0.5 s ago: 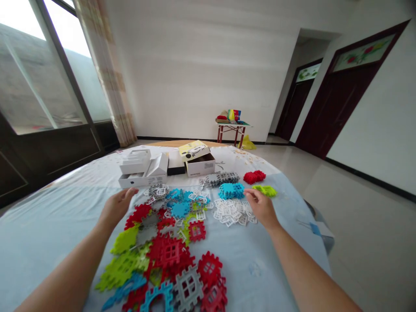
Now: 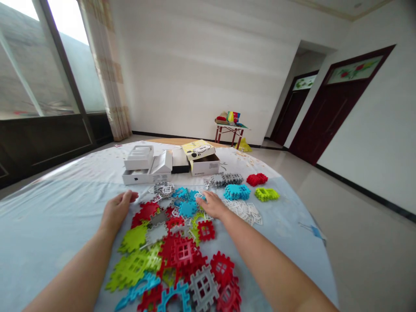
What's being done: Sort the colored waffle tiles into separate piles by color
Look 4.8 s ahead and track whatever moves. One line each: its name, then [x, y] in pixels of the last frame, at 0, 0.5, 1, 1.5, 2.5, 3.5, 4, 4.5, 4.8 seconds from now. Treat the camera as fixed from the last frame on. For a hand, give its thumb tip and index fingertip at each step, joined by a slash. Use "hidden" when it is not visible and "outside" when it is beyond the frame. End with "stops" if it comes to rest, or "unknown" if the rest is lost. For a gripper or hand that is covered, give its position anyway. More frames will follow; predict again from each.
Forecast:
white window insert: [205, 214] [205, 214] [207, 205] [242, 198] hidden hidden hidden hidden hidden
red window waffle tile: [206, 231] [206, 231] [206, 231] [206, 231] [208, 209] [213, 210] [257, 176] [253, 176] hidden
right hand: [196, 200]/[199, 192] [207, 193]/[204, 190] [208, 208]/[205, 202] [239, 198]/[236, 194] [214, 211]/[211, 209] [214, 220]/[213, 205] [258, 177]/[260, 172] [256, 173]/[257, 169] [233, 178]/[230, 174]

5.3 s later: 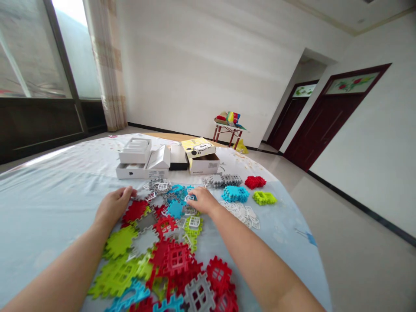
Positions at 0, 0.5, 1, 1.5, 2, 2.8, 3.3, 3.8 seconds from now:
white window insert: [190, 198] [207, 188] hidden hidden hidden hidden hidden hidden
blue open waffle tile: [195, 200] [195, 200] [195, 200] [200, 196] [248, 186] hidden hidden hidden
right hand: [188, 202]/[188, 196] [204, 192]/[204, 190] [208, 206]/[205, 195] [205, 204]/[204, 191] [247, 191]/[251, 185] [205, 214]/[198, 208] [212, 202]/[207, 202] [206, 213]/[207, 201]

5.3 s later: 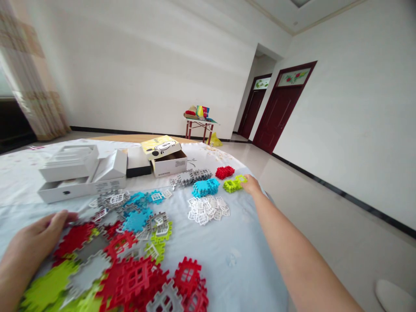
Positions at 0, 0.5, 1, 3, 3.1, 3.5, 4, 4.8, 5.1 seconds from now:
green window waffle tile: [240, 180] [231, 185] hidden hidden hidden hidden hidden hidden hidden
white window insert: hidden hidden hidden [163, 222] [163, 222] [160, 216] [178, 202] hidden hidden
white window insert: hidden hidden hidden hidden hidden [159, 225] [159, 225] [160, 225] [167, 217]
right hand: [242, 184]/[243, 176] [231, 177]/[231, 172] [159, 234]/[154, 219] [167, 199]/[159, 196] [168, 201]/[161, 198] [164, 222]/[151, 216] [174, 206]/[166, 203] [165, 226]/[158, 224] [170, 216]/[164, 217]

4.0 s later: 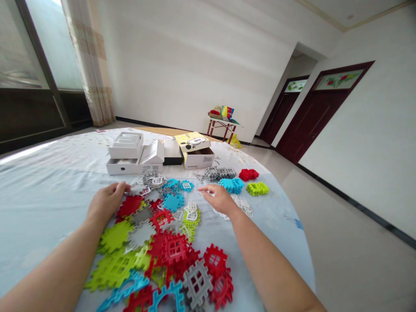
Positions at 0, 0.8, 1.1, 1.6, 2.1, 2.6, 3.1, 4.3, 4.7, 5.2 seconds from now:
white window insert: [191, 208] [191, 209] [197, 204] [233, 190] hidden hidden hidden hidden hidden hidden
white window insert: [192, 215] [192, 215] [192, 215] [192, 215] [193, 214] [229, 191] hidden hidden hidden hidden
blue solid waffle tile: [187, 186] [187, 186] [187, 186] [187, 186] [187, 186] [187, 186] [186, 187] [212, 189] [239, 177] [228, 183]
white window insert: [187, 185] [187, 185] [187, 185] [187, 185] [187, 185] [187, 185] [186, 185] [194, 199] stops
right hand: [205, 195]/[197, 192] [195, 212]/[189, 208] [200, 204]/[194, 203] [230, 190]/[223, 187] [195, 219]/[189, 211] [233, 191]/[227, 182] [186, 191]/[181, 184] [217, 186]/[214, 183] [246, 174]/[244, 172] [226, 179]/[223, 175]

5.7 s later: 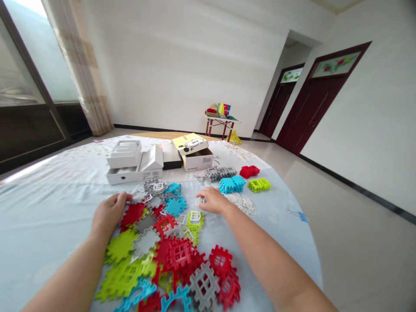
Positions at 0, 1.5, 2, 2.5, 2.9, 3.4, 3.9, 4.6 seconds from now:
white window insert: [196, 216] [223, 201] hidden hidden hidden hidden hidden hidden
green open waffle tile: [196, 220] [196, 220] [195, 218] [203, 212] [204, 212] [230, 176] [256, 182] [257, 183]
right hand: [201, 205]/[197, 197] [219, 203]/[213, 198] [201, 225]/[198, 223] [210, 201]/[205, 199] [205, 224]/[202, 207] [226, 188]/[228, 178] [256, 182]/[260, 179] [252, 194]/[249, 194]

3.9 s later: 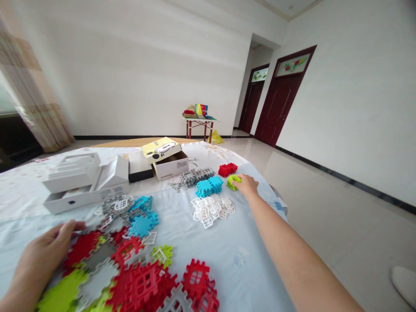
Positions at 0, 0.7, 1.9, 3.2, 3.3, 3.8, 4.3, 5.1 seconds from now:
gray solid waffle tile: hidden hidden [168, 219] [168, 219] [168, 219] [170, 216] [169, 205] [173, 190]
left hand: [72, 224]/[80, 228] [80, 225]/[85, 225] [127, 202]/[135, 202] [95, 234]/[106, 226] [103, 229]/[113, 222] [176, 227]/[177, 216] [170, 198]/[166, 205] [177, 194]/[171, 187]
right hand: [233, 181]/[238, 177] [229, 194]/[228, 194] [227, 196]/[224, 197] [226, 196]/[223, 196] [227, 196]/[224, 195] [228, 194]/[224, 195] stops

